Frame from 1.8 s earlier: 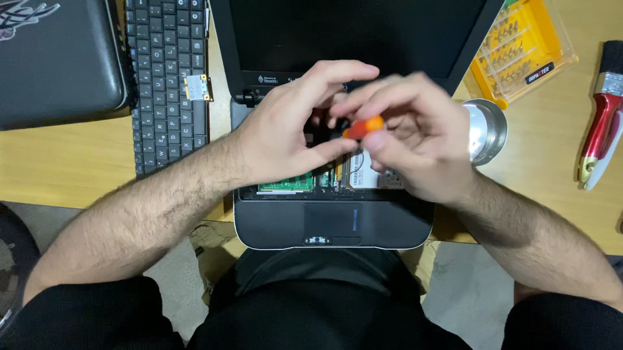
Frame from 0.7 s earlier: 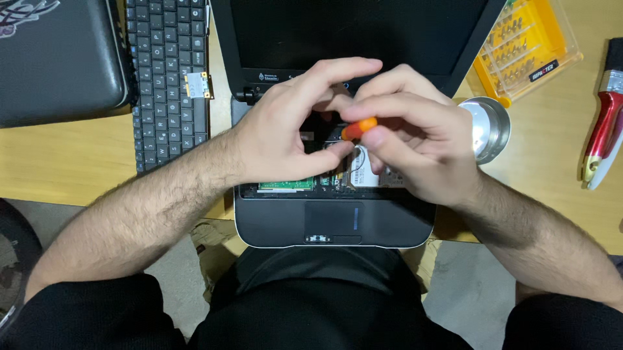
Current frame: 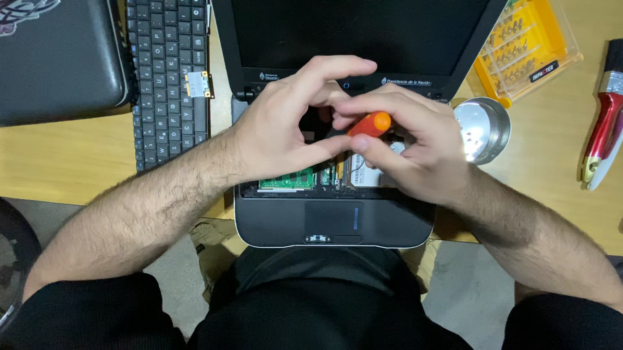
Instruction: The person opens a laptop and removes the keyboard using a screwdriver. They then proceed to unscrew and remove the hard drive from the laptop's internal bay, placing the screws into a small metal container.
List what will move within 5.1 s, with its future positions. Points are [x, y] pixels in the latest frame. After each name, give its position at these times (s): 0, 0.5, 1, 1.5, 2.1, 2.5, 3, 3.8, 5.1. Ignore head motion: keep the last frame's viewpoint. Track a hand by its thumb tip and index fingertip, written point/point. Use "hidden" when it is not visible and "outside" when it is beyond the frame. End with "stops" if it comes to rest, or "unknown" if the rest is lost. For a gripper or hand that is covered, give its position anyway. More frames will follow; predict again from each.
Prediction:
orange and red screwdriver: [368, 126] [401, 112] [443, 102] [566, 135] [381, 160] [358, 180] [363, 189] [359, 193] [356, 189]
left hand: [361, 140]/[366, 66] [342, 128]/[364, 71] [347, 129]/[368, 90] [454, 147]/[493, 89] [363, 122]/[368, 115] [358, 141]/[362, 140] [342, 151]/[368, 138] [341, 156]/[366, 139] [357, 203]/[383, 146]
right hand: [346, 144]/[342, 105] [387, 123]/[377, 88] [449, 100]/[423, 70] [579, 131]/[513, 108] [361, 179]/[358, 148] [341, 201]/[340, 174] [346, 209]/[349, 184] [343, 213]/[348, 187] [361, 200]/[352, 180]

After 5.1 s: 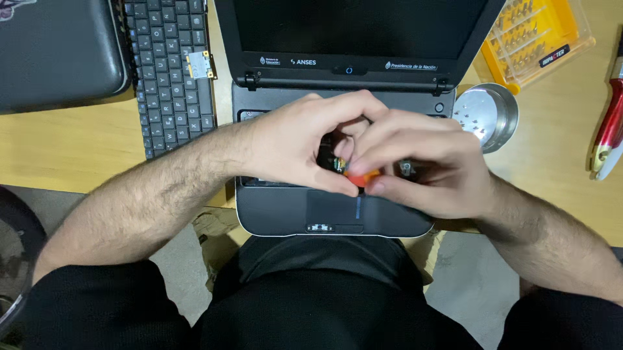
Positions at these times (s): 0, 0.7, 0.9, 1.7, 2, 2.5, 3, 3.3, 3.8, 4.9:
orange and red screwdriver: [361, 177] [362, 177] [362, 181] [363, 179] [362, 185] [368, 182] [364, 182] [364, 187] [359, 183] [436, 128]
left hand: [362, 192]/[389, 133] [354, 193]/[387, 147] [371, 199]/[386, 144] [347, 191]/[396, 139] [353, 193]/[395, 139] [354, 195]/[392, 139] [352, 192]/[395, 136] [357, 200]/[399, 133] [356, 189]/[403, 130] [377, 157]/[380, 150]
right hand: [367, 188]/[357, 168] [366, 190]/[350, 175] [366, 199]/[354, 183] [371, 184]/[350, 170] [365, 189]/[346, 182] [365, 200]/[355, 176] [365, 189]/[347, 178] [359, 199]/[353, 185] [352, 210]/[337, 170] [441, 136]/[431, 101]

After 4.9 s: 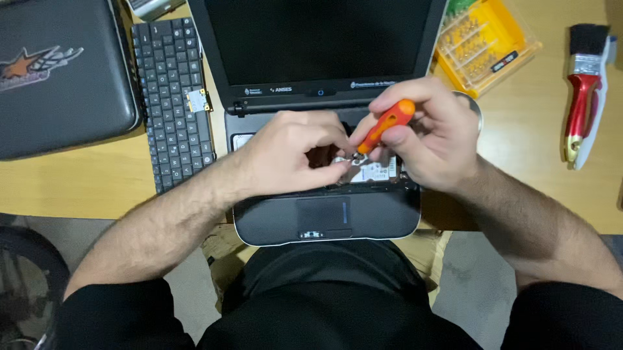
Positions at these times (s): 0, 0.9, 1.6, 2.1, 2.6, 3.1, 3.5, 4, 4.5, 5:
orange and red screwdriver: [384, 128] [530, 81] [453, 109] [440, 122] [430, 134] [441, 134] [433, 134] [437, 131] [445, 136] [425, 127]
left hand: [349, 161]/[351, 155] [448, 125]/[437, 117] [402, 207]/[402, 172] [398, 212]/[411, 154] stops
right hand: [387, 134]/[378, 107] [539, 75]/[519, 48] [420, 117]/[444, 97] [411, 124]/[431, 126] [405, 135]/[421, 120] [408, 138]/[419, 126] [406, 136]/[424, 128] [411, 136]/[436, 131] [417, 136]/[417, 123] [416, 140]/[424, 133]

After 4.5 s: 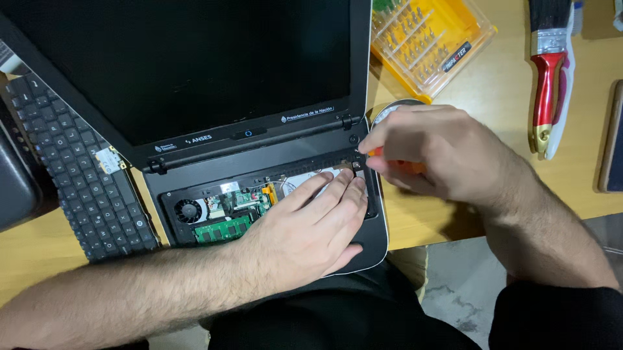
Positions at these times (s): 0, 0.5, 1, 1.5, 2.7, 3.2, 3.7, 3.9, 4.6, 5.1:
orange and red screwdriver: [398, 163] [372, 166] [398, 170] [403, 137] [392, 169] [392, 178] [401, 157] [402, 158] [400, 158] [387, 165]
right hand: [369, 166]/[367, 151] [366, 178]/[370, 177] [375, 177]/[382, 176] [377, 155]/[380, 143] [377, 178]/[382, 161] [372, 182]/[377, 167] [377, 171]/[374, 162] [376, 172]/[378, 164] [375, 174]/[372, 159] [378, 204]/[381, 157]

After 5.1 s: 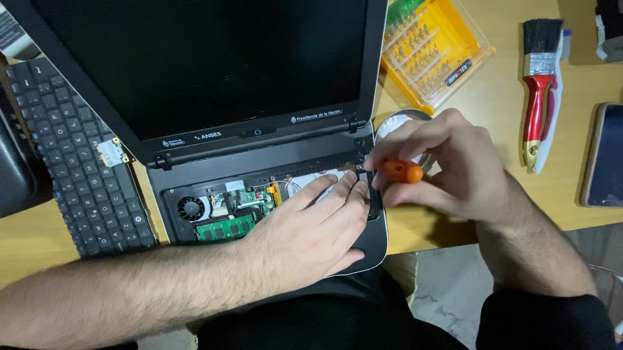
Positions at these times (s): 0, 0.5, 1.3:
orange and red screwdriver: [397, 170] [399, 172] [402, 158]
right hand: [387, 207]/[391, 162] [406, 180]/[382, 174] [405, 170]/[391, 148]

